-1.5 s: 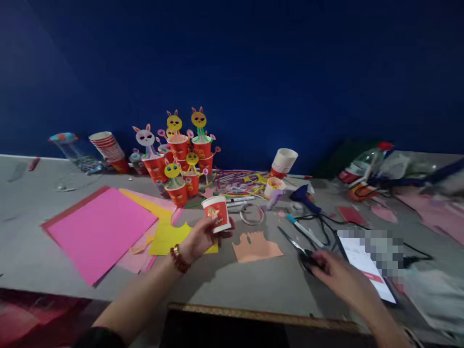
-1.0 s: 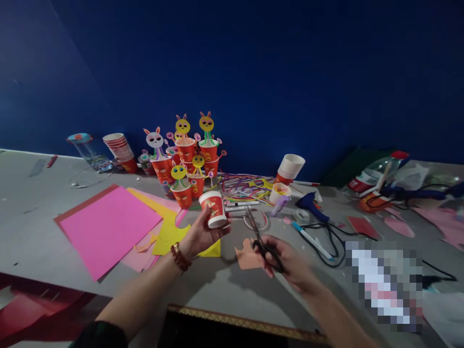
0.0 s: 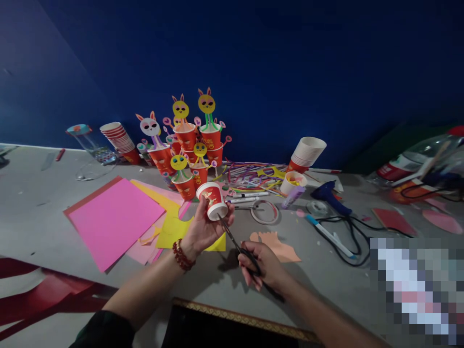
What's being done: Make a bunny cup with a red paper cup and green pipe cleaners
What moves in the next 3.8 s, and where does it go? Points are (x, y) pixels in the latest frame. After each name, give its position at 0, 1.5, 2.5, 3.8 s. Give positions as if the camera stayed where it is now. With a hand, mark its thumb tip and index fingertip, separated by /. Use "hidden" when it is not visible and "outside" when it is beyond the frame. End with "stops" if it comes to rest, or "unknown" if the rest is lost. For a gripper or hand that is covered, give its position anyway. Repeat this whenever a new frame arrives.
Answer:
red paper cup: (212, 201) (212, 202) (212, 204) (220, 210)
left hand: (204, 196)/(224, 197) (207, 197)/(220, 201) (209, 199)/(224, 203) (217, 203)/(229, 210)
right hand: (232, 256)/(243, 263) (242, 253)/(243, 262) (254, 243)/(233, 269) (252, 235)/(234, 260)

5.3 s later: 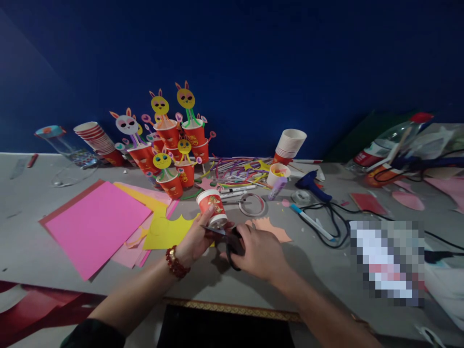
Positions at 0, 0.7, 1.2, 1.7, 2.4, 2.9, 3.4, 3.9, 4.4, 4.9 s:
black-handled scissors: (227, 238) (234, 243) (236, 238) (237, 236) (235, 242) (238, 239) (235, 239) (236, 239) (240, 236) (234, 244)
left hand: (214, 206)/(221, 215) (212, 205)/(224, 205) (213, 208)/(219, 206) (212, 211)/(217, 207) (213, 209)/(218, 207) (212, 211)/(220, 208) (207, 208)/(217, 207) (212, 208)/(217, 203) stops
right hand: (224, 254)/(238, 237) (230, 248)/(230, 248) (242, 236)/(230, 249) (251, 225)/(229, 256) (227, 252)/(237, 247) (249, 234)/(230, 254) (241, 245)/(229, 248) (232, 246)/(234, 246) (253, 232)/(233, 255) (227, 258)/(234, 251)

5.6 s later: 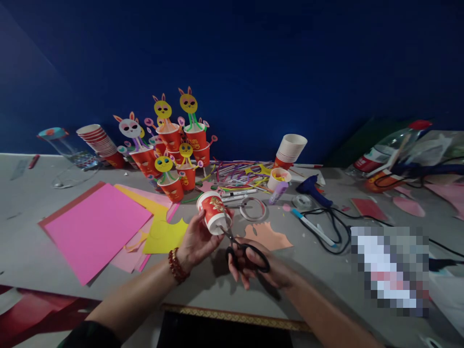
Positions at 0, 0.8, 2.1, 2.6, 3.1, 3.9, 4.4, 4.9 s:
left hand: (209, 209)/(222, 204) (207, 207)/(221, 209) (207, 208)/(217, 201) (204, 211)/(211, 197) (209, 210)/(215, 206) (206, 207)/(218, 208) (206, 207)/(219, 210) (211, 206)/(218, 214)
right hand: (246, 249)/(233, 260) (242, 249)/(233, 258) (244, 243)/(226, 260) (247, 231)/(219, 263) (248, 235)/(225, 259) (244, 241)/(229, 259) (241, 244)/(230, 257) (227, 263)/(240, 256)

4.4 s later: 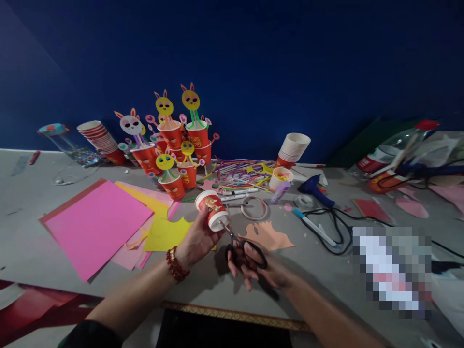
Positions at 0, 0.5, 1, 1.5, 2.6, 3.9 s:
red paper cup: (212, 210) (214, 212) (212, 210) (219, 215) (226, 223) (226, 226)
black-handled scissors: (238, 244) (237, 250) (240, 254) (248, 242) (237, 259) (310, 269)
left hand: (208, 206)/(220, 209) (213, 205)/(220, 213) (207, 203)/(219, 207) (217, 210)/(229, 213) (222, 216)/(236, 226) (229, 232)/(230, 211)
right hand: (243, 244)/(232, 257) (228, 262)/(241, 255) (233, 266)/(246, 258) (234, 243)/(242, 232) (233, 252)/(232, 246) (302, 285)/(304, 277)

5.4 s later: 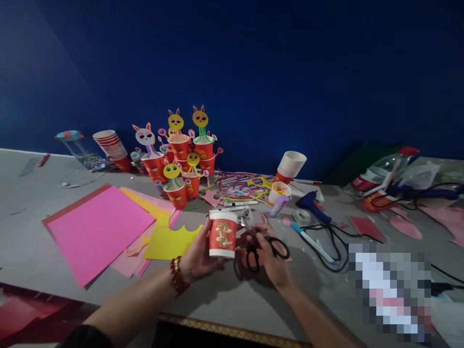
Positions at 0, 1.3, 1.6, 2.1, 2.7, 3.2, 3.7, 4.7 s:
red paper cup: (223, 235) (226, 241) (227, 238) (226, 237) (228, 238) (231, 242) (229, 243) (231, 255)
black-handled scissors: hidden (264, 242) (262, 244) (261, 245) (261, 246) (268, 252) stops
left hand: (212, 215)/(241, 226) (218, 223)/(236, 233) (223, 224)/(237, 231) (219, 224)/(233, 228) (224, 227)/(236, 230) (230, 241)/(235, 228) (230, 240)/(235, 229) (230, 245)/(241, 241)

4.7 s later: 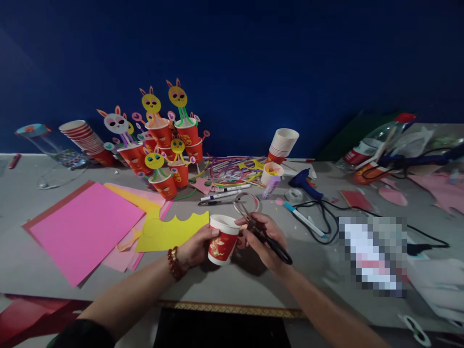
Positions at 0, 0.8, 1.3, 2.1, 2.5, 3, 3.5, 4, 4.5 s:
red paper cup: (223, 241) (233, 253) (235, 223) (228, 220) (226, 221) (221, 216) (223, 222) stops
black-handled scissors: (260, 233) (260, 237) (263, 235) (259, 238) (255, 238) (254, 240) (257, 237) (262, 242) (263, 243)
left hand: (220, 232)/(233, 226) (233, 240)/(239, 240) (227, 217)/(228, 216) (223, 217)/(225, 218) (224, 218)/(224, 219) (222, 221)/(225, 222) (222, 222)/(223, 221) (225, 224)/(228, 225) (226, 225)/(230, 224)
right hand: (246, 230)/(248, 216) (243, 235)/(243, 217) (253, 230)/(246, 233) (247, 230)/(240, 235) (245, 232)/(239, 242) (243, 234)/(235, 240) (245, 230)/(235, 233) (245, 231)/(233, 228) (244, 232)/(232, 229)

